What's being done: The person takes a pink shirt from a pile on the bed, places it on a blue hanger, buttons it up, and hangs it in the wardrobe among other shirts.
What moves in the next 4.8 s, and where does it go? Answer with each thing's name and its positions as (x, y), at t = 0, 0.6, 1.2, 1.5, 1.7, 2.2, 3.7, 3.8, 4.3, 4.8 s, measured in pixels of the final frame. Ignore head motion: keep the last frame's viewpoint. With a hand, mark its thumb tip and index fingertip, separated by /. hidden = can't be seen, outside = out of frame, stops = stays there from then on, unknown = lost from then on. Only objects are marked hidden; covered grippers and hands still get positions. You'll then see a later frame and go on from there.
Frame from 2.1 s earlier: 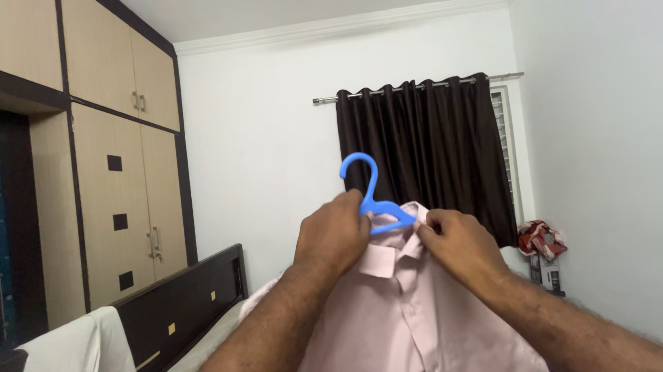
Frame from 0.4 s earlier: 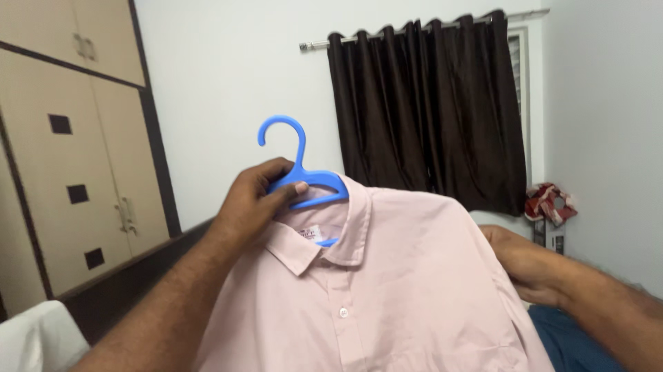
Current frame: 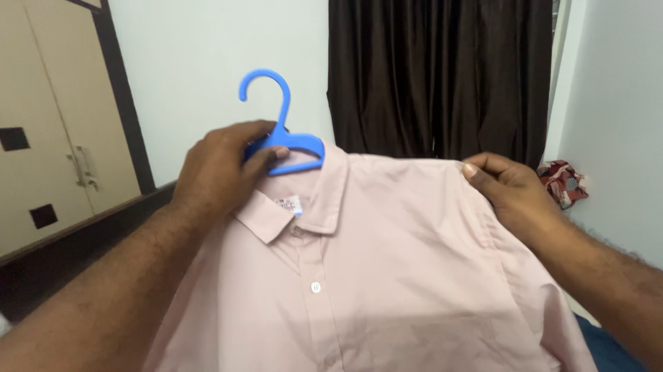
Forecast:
pink button-up shirt: (342, 274) (306, 208) (264, 124) (267, 99) (257, 99) (142, 123) hidden hidden hidden hidden
blue plastic hanger: (281, 136) (243, 100) outside outside outside outside hidden hidden hidden hidden
left hand: (283, 153)/(271, 132) (249, 114)/(247, 105) outside outside (129, 38)/(136, 28) outside unknown
right hand: (465, 167)/(451, 178) (410, 170)/(421, 164) (364, 38)/(368, 8) outside/(351, 27) outside/(349, 4) (269, 5)/(276, 43) unknown

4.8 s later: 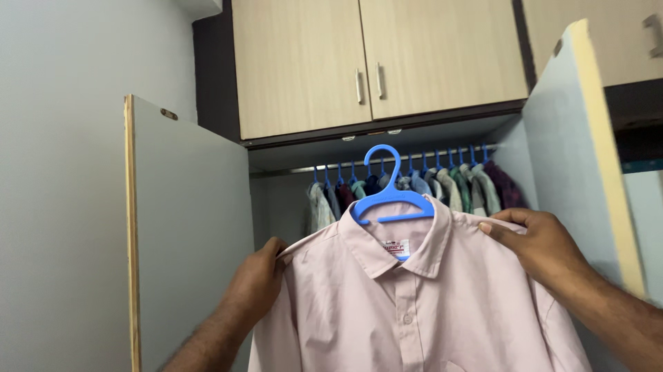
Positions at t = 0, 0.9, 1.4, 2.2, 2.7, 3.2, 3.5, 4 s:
pink button-up shirt: (404, 300) (372, 267) (340, 238) (329, 214) (318, 208) (304, 205) stops
blue plastic hanger: (391, 192) (360, 187) (330, 183) (315, 173) (304, 171) (290, 170) stops
left hand: (283, 257)/(283, 255) (290, 237)/(294, 227) (281, 223)/(285, 214) (285, 206)/(284, 204) (281, 199)/(282, 196) (273, 195)/(273, 192) (271, 195)/(271, 191) (277, 190)/(278, 190)
right hand: (478, 225)/(482, 235) (425, 207)/(429, 215) (376, 200)/(385, 206) (351, 189)/(352, 190) (331, 185)/(329, 179) (312, 182)/(312, 178) (303, 181)/(301, 178) (303, 181)/(301, 175)

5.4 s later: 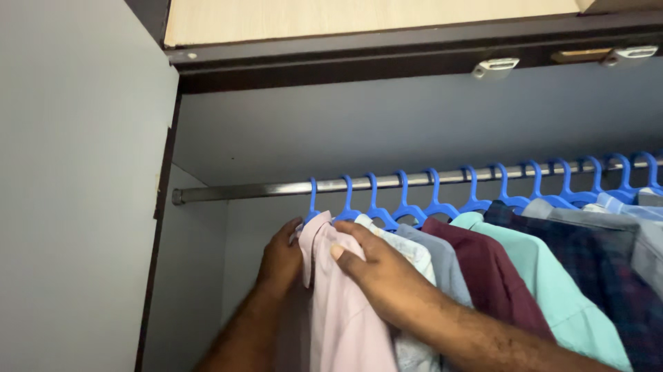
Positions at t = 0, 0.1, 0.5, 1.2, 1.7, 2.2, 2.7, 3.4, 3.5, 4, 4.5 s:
pink button-up shirt: (337, 305) (335, 310) (336, 345) outside (288, 359) (279, 316) (287, 294) (302, 275) stops
blue plastic hanger: (313, 210) (313, 213) (318, 193) (313, 212) (306, 205) (284, 201) (290, 198) stops
pale floral shirt on hanger: (409, 258) (409, 258) (409, 258) (409, 258) (409, 258) (355, 318) (342, 301) (333, 299) (331, 300) (302, 306) (365, 267)
blue-grey shirt on hanger: (445, 269) (445, 269) (445, 269) (445, 269) (445, 269) (445, 269) (445, 269) (403, 312) (408, 315) (385, 330) (378, 335)
left hand: (304, 233)/(299, 219) (301, 226)/(301, 217) (353, 206)/(347, 209) (277, 279)/(284, 261) (282, 253)/(287, 246) (249, 246)/(259, 240) (260, 239)/(265, 236) (305, 246)/(318, 229) (303, 245)/(316, 228) (271, 242)/(286, 224) (358, 215)/(355, 207)
right hand: (336, 252)/(337, 223) (335, 258)/(336, 229) (369, 263)/(358, 240) (472, 299)/(453, 257) (458, 283)/(442, 247) (360, 265)/(351, 223) (336, 256)/(324, 246) (389, 244)/(381, 215) (388, 247)/(383, 218) (360, 250)/(352, 231) (365, 250)/(366, 218)

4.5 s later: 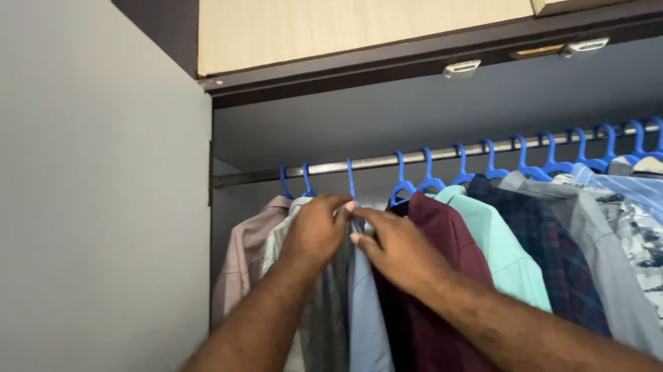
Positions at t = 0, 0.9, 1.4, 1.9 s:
blue-grey shirt on hanger: (366, 310) (406, 310) (407, 206) (466, 303)
dark charcoal shirt on hanger: (397, 315) (424, 293) (433, 303) (487, 294)
maroon shirt on hanger: (454, 253) (461, 295) (466, 290) (466, 290)
left hand: (350, 205)/(349, 198) (424, 214)/(427, 206) (438, 209)/(431, 193) (437, 237)/(437, 219)
right hand: (356, 237)/(357, 208) (435, 243)/(433, 206) (501, 247)/(489, 212) outside

